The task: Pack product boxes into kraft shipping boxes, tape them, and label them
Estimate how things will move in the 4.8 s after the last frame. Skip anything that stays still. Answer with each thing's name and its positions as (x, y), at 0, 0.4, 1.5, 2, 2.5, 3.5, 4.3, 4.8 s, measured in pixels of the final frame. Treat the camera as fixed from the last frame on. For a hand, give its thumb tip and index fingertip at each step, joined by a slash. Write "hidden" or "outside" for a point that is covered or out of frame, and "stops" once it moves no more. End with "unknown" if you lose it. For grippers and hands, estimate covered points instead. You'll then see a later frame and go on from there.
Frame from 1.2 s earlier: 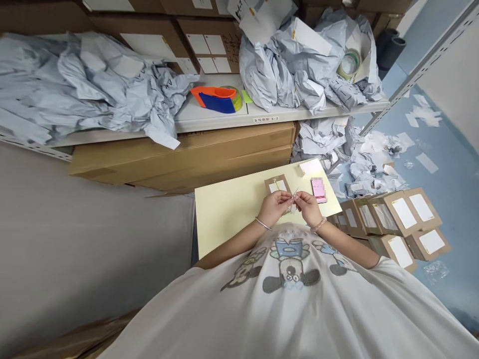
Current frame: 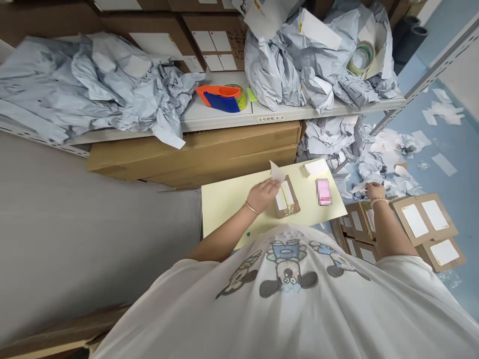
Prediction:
small kraft shipping box: (285, 196) (285, 196) (281, 194) (305, 209) (391, 276) (427, 255) (428, 261) (428, 261)
white shipping label: (278, 174) (283, 193) (282, 197) (301, 209) (365, 265) (420, 254) (430, 261) (430, 261)
left hand: (276, 188)/(279, 187) (290, 207)/(289, 195) (268, 184)/(280, 191) (298, 193)/(305, 199) (381, 251)/(379, 241) (393, 234)/(402, 226) (352, 234)/(347, 237) unknown
right hand: (366, 185)/(365, 187) (368, 179)/(367, 179) (290, 193)/(290, 191) (307, 215)/(314, 204) (374, 278)/(397, 262) (403, 265)/(426, 248) (459, 265)/(452, 273) (344, 247)/(353, 254)

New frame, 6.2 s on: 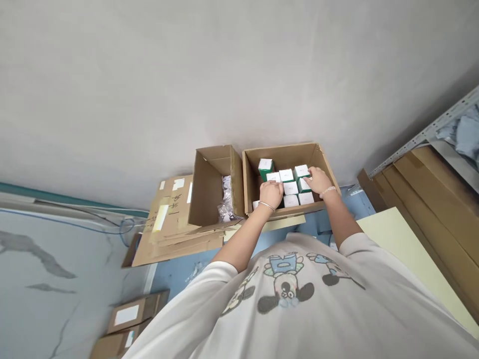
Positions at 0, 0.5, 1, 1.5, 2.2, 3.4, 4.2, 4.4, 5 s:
green and white product box: (302, 173) (298, 171) (313, 156) (348, 249) outside outside outside outside outside
cream white bottle: hidden hidden hidden hidden hidden hidden (463, 341) (466, 345) outside
left hand: (281, 183)/(283, 190) (282, 180)/(286, 184) (283, 176)/(281, 173) (337, 258)/(339, 235) (454, 346)/(452, 321) (458, 343)/(464, 326) (445, 346)/(471, 336) (446, 347)/(471, 338) (440, 321)/(456, 306)
right hand: (304, 178)/(307, 172) (292, 174)/(300, 166) (319, 162)/(324, 144) (356, 251)/(355, 228) outside unknown

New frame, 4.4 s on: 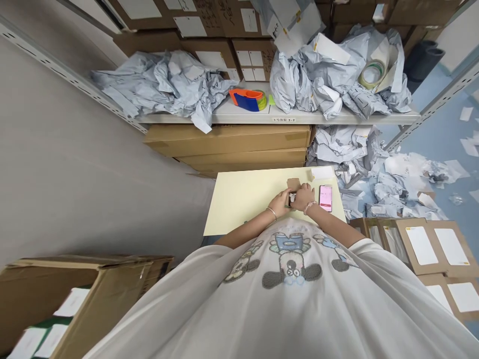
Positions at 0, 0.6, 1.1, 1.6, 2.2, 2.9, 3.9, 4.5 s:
green and white product box: (292, 197) (279, 197) (269, 201) (269, 201) (269, 201) (270, 212) (246, 193) (251, 196)
cream white bottle: (292, 197) (314, 176) (316, 185) (292, 187) (288, 182) hidden hidden hidden
left hand: (293, 209)/(293, 190) (280, 204)/(276, 185) (293, 197)/(298, 194) (285, 205)/(278, 189) (269, 194)/(261, 188) (269, 200)/(268, 204) (256, 196)/(252, 189) (258, 206)/(256, 199)
right hand: (293, 203)/(295, 195) (339, 157)/(327, 155) (332, 160)/(314, 153) (317, 163)/(311, 168) (297, 180)/(303, 169) (282, 203)/(274, 197) (266, 195)/(266, 190) (264, 203)/(261, 201)

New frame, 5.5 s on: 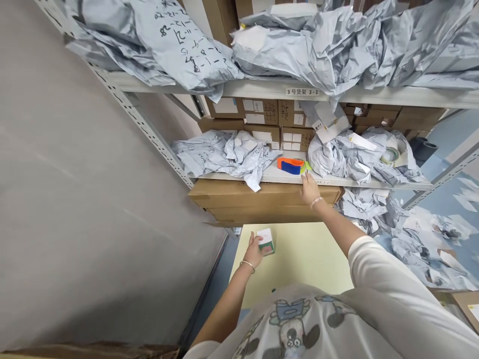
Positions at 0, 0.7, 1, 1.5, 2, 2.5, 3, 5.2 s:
orange and blue tape dispenser: (293, 167) (303, 172) (331, 218) (335, 249) stops
left hand: (266, 250)/(263, 241) (260, 262)/(263, 251) (278, 258)/(282, 250) (296, 261)/(300, 253) (289, 288)/(291, 283) (258, 345)/outside unknown
right hand: (301, 190)/(300, 176) (306, 183)/(306, 181) (344, 220)/(332, 220) (334, 260)/(333, 255) (332, 266)/(327, 261) (299, 260)/(301, 253) outside unknown

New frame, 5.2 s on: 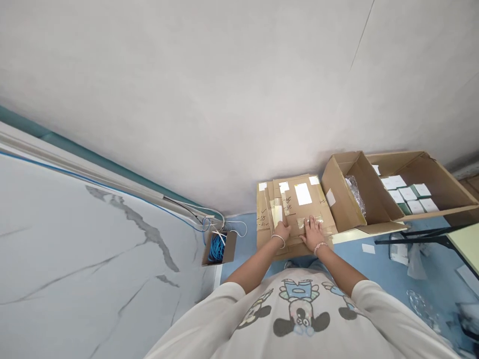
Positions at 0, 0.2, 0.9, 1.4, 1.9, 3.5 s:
flattened kraft cardboard box: (301, 203) (303, 206) (307, 201) (304, 181) (326, 187) outside
right hand: (302, 236)/(305, 220) (301, 241)/(303, 223) (312, 221)/(308, 209) (324, 195)/(321, 190) (375, 209)/(369, 202) outside

